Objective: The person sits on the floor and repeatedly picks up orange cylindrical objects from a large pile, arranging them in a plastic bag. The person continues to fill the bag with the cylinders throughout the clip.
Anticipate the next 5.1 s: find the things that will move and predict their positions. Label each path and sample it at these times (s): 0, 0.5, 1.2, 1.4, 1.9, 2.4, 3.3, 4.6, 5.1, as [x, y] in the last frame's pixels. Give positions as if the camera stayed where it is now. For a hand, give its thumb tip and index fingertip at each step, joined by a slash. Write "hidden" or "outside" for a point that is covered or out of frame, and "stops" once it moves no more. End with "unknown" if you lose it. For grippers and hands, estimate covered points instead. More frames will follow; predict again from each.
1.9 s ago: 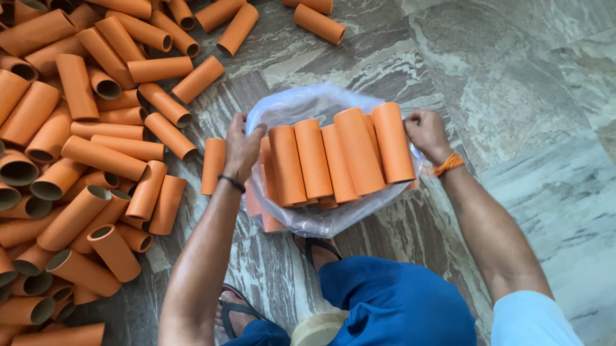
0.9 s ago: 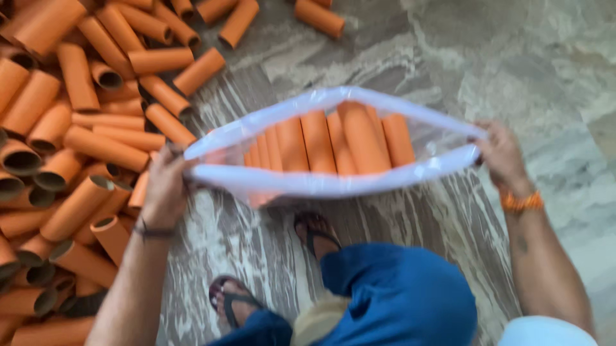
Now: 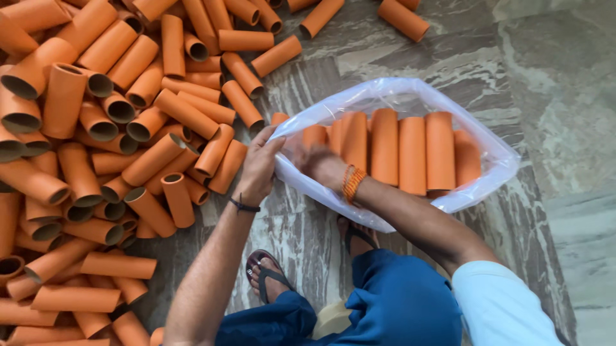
orange tube: [314, 142] [307, 155] hidden hidden hidden hidden hidden hidden hidden
bunch of orange tubes: hidden hidden hidden hidden hidden hidden hidden [187, 308] [230, 283]
bunch of orange tubes: hidden hidden hidden hidden hidden hidden hidden [233, 214] [280, 194]
left hand: [286, 139]/[292, 128] [284, 136]/[290, 126] [288, 135]/[291, 121] [307, 136]/[308, 121] [172, 263]/[159, 252] [117, 245]/[68, 235] [51, 197]/outside [200, 335]/[185, 326] [210, 288]/[211, 278]
right hand: [297, 172]/[296, 165] [343, 185]/[338, 150] [325, 187]/[319, 175] [333, 170]/[329, 140] [279, 217]/[261, 203] [172, 175]/[151, 157] unknown

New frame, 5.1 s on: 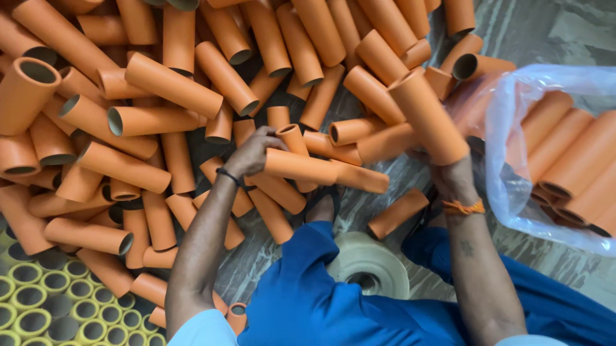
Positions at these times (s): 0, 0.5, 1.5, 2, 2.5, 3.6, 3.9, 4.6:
clear plastic bag: [549, 154] [549, 154] [549, 154] [549, 154] [549, 154] [549, 154] [549, 154] [531, 163]
bunch of orange tubes: [300, 167] [275, 179] [272, 144] [300, 137] [292, 150] outside [569, 108] outside
bunch of orange tubes: [424, 120] [388, 114] [368, 126] [385, 163] [386, 141] outside outside [611, 180]
left hand: [279, 158]/[286, 150] [239, 178]/[255, 162] [261, 174]/[265, 167] [278, 155]/[276, 146] [271, 165]/[278, 154] [576, 132]/[609, 110] [531, 179]/[542, 154] [562, 46]/[503, 50]
right hand: [433, 138]/[428, 129] [405, 124]/[401, 113] [389, 146]/[393, 123] [381, 194]/[399, 172] [401, 170]/[405, 152] outside [573, 207]/[587, 199] outside

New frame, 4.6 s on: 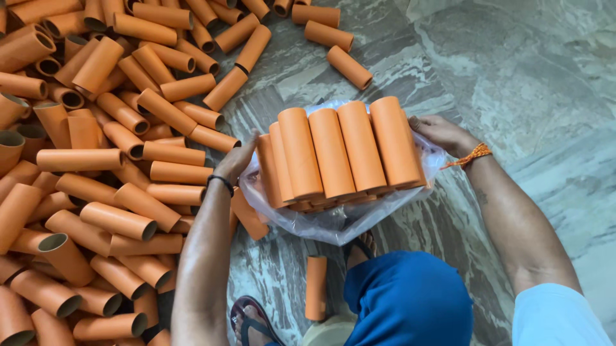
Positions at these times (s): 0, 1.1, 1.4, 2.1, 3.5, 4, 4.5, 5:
clear plastic bag: [339, 175] [340, 161] [346, 167] [361, 158] [354, 147] [354, 147] [323, 169] [323, 169]
bunch of orange tubes: [371, 146] [371, 146] [390, 145] [408, 152] hidden hidden hidden hidden
bunch of orange tubes: hidden hidden hidden hidden hidden hidden [193, 259] [162, 300]
bunch of orange tubes: hidden hidden hidden hidden hidden hidden [311, 279] [212, 255]
left hand: [259, 129]/[253, 145] [349, 193]/[351, 155] [407, 192]/[418, 168] [391, 188]/[397, 151] [220, 157]/[217, 154] [217, 151]/[212, 149] [202, 287]/[204, 265] [165, 309]/[166, 301]
right hand: [404, 119]/[399, 127] [453, 144]/[445, 142] [465, 148]/[472, 137] [478, 142]/[472, 133] [286, 189]/[267, 178] [245, 194]/[239, 163] [320, 320]/[300, 273] [227, 254]/[221, 250]

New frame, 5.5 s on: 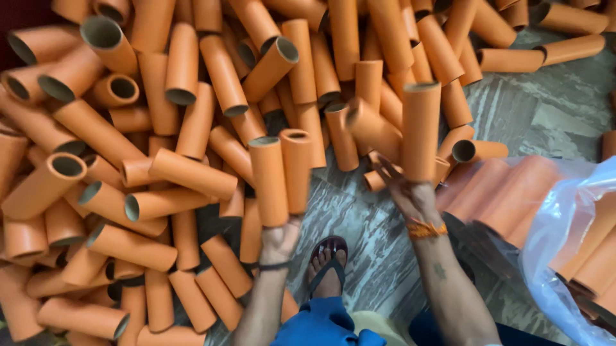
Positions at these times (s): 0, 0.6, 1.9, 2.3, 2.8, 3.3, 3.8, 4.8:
bunch of orange tubes: [281, 176] [292, 177] [285, 160] [292, 169] [296, 188] [298, 205] [311, 207] outside
bunch of orange tubes: [399, 130] [386, 147] [403, 99] [377, 107] [388, 122] [386, 240] [400, 258] outside
left hand: [278, 190]/[286, 178] [276, 191]/[284, 181] [262, 174]/[262, 168] [270, 187]/[268, 180] [283, 212]/[281, 201] [311, 215]/[317, 213] [314, 213]/[323, 208] [592, 323]/outside
right hand: [399, 151]/[387, 142] [393, 157]/[376, 146] [414, 131]/[423, 117] [378, 142]/[391, 127] [395, 156]/[404, 145] [391, 270]/[381, 263] [398, 275]/[391, 270] outside

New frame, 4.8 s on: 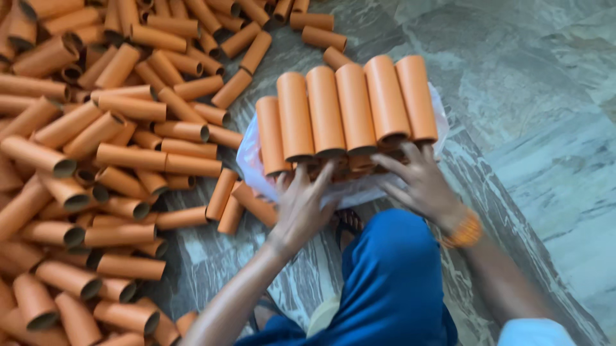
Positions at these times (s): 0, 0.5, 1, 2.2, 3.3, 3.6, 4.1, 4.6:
clear plastic bag: [342, 149] [342, 153] [339, 141] [329, 123] [348, 130] [364, 115] [382, 95] [354, 121]
bunch of orange tubes: [385, 104] [379, 115] [379, 115] hidden hidden hidden hidden hidden
orange tube: hidden hidden hidden hidden [411, 105] [369, 87] [249, 120] hidden
left hand: [331, 193]/[326, 166] [239, 101]/[255, 130] [242, 115]/[233, 120] [311, 98]/[319, 69] [318, 113]/[289, 86] [228, 120]/[229, 117] [223, 98]/[221, 85] [181, 271]/[166, 263]
right hand: [387, 180]/[384, 158] [430, 80]/[417, 92] [446, 89]/[450, 85] [482, 77]/[474, 75] [407, 132]/[411, 85] [373, 131]/[355, 91] [256, 139]/[244, 123] [271, 240]/[240, 232]

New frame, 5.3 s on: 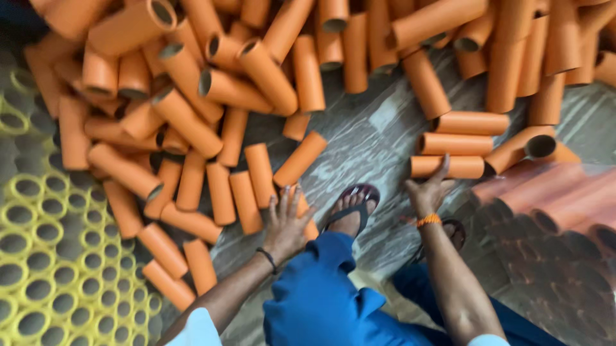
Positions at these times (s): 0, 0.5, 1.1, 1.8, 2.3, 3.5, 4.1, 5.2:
bunch of orange tubes: [304, 216] [293, 214] [255, 209] [276, 219] [267, 188] [284, 173] [286, 154] outside
bunch of orange tubes: [447, 167] [460, 170] [319, 139] [336, 101] [357, 83] outside [406, 156] outside
left hand: [301, 225]/[312, 206] [288, 241]/[277, 225] [244, 229]/[250, 221] [270, 238]/[274, 231] [255, 214]/[257, 202] [297, 184]/[300, 181] [293, 167]/[301, 158] outside
right hand: [406, 178]/[455, 153] [434, 167]/[455, 158] [338, 152]/[335, 143] [350, 103]/[331, 100] [382, 95]/[368, 86] outside [396, 164]/[388, 161] outside

